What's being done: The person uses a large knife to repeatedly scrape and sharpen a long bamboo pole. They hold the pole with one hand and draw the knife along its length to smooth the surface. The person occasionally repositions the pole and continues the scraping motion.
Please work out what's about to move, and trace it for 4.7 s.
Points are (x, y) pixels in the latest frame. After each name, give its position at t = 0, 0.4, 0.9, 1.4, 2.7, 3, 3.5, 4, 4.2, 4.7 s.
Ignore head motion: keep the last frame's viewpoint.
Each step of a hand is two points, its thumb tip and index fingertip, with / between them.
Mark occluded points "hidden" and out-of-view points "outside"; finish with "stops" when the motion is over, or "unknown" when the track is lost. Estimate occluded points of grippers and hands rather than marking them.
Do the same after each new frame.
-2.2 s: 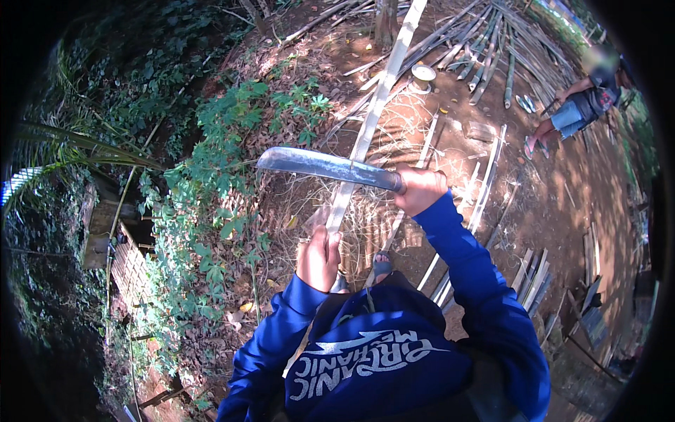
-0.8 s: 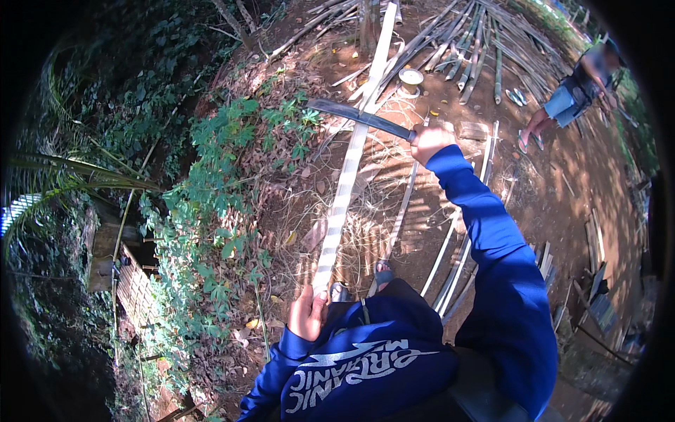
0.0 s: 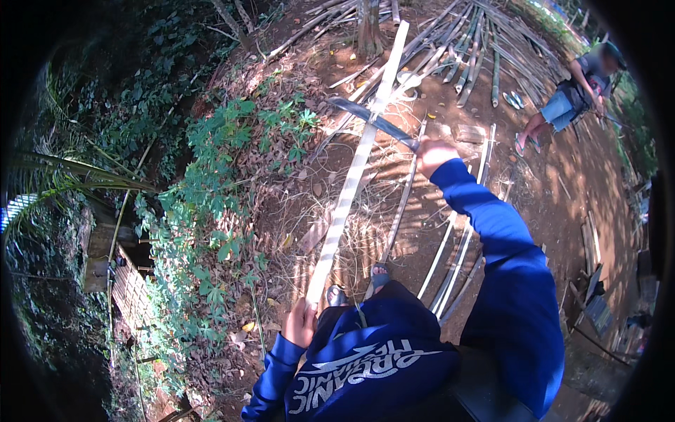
large machete knife: (378, 121) (412, 102) (490, 77) (373, 161) (349, 224) (351, 198) (404, 142) (436, 105) (401, 161) (513, 93)
long split bamboo pole: (356, 169) (373, 195) (393, 222) (356, 181) (386, 176) (378, 176) (384, 191) (396, 197) (372, 215) (390, 249)
left hand: (315, 309)/(313, 316) (312, 338)/(309, 346) (288, 369)/(289, 376) (331, 238)/(337, 244) (335, 291)/(340, 306) (327, 302)/(331, 315) (320, 323)/(321, 335) (313, 338)/(315, 349) (292, 354)/(294, 365) (279, 367)/(281, 371)
right hand: (415, 166)/(420, 164) (445, 136)/(450, 133) (503, 102)/(513, 100) (424, 205)/(423, 195) (424, 201)/(421, 193) (425, 197)/(421, 185) (450, 165)/(450, 158) (466, 149)/(469, 143) (463, 161)/(467, 154) (513, 120)/(518, 125)

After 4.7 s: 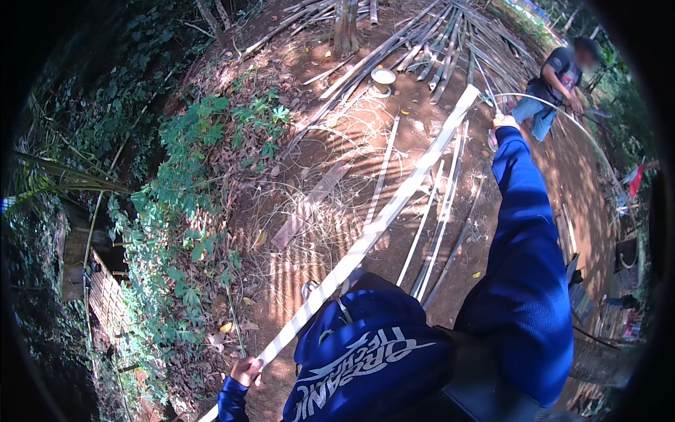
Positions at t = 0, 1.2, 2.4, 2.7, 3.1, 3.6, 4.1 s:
large machete knife: (488, 90) (414, 118) (354, 168) (331, 171) (348, 154) (360, 144) (386, 174)
long split bamboo pole: (366, 241) (360, 183) (336, 190) (323, 215) (328, 234) (319, 238) (324, 208)
left hand: (260, 365)/(263, 370) (291, 337)/(291, 347) (304, 255)/(303, 274) (300, 252)/(301, 272) (270, 291)/(287, 297) (285, 320)/(285, 319) (296, 297)/(295, 301)
right hand: (488, 115)/(493, 120) (424, 158)/(437, 163) (332, 206)/(335, 210) (324, 212)/(323, 215) (342, 191)/(336, 196) (357, 161)/(352, 166) (373, 227)/(378, 228)

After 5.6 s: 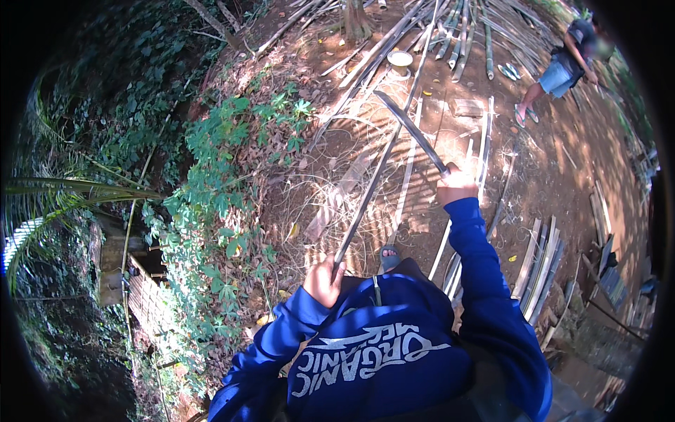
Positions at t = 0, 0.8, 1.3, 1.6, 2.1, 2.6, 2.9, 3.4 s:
large machete knife: (412, 130) (379, 160) (396, 143) (378, 155) (353, 174) (362, 157) (335, 196) (442, 63)
long split bamboo pole: (380, 166) (386, 176) (381, 178) (376, 170) (397, 162) (390, 154) (372, 164) (407, 167)
left hand: (344, 261)/(340, 262) (338, 289)/(332, 290) (327, 304)/(322, 302) (321, 307)/(314, 309) (331, 307)/(322, 304) (318, 312)/(314, 314) (312, 327)/(307, 327) (312, 348)/(309, 349)
right hand: (435, 181)/(438, 176) (428, 192)/(428, 188) (441, 184)/(443, 180) (443, 175)/(446, 169) (419, 203)/(420, 193) (422, 178)/(423, 172) (413, 192)/(410, 179) (489, 115)/(493, 108)

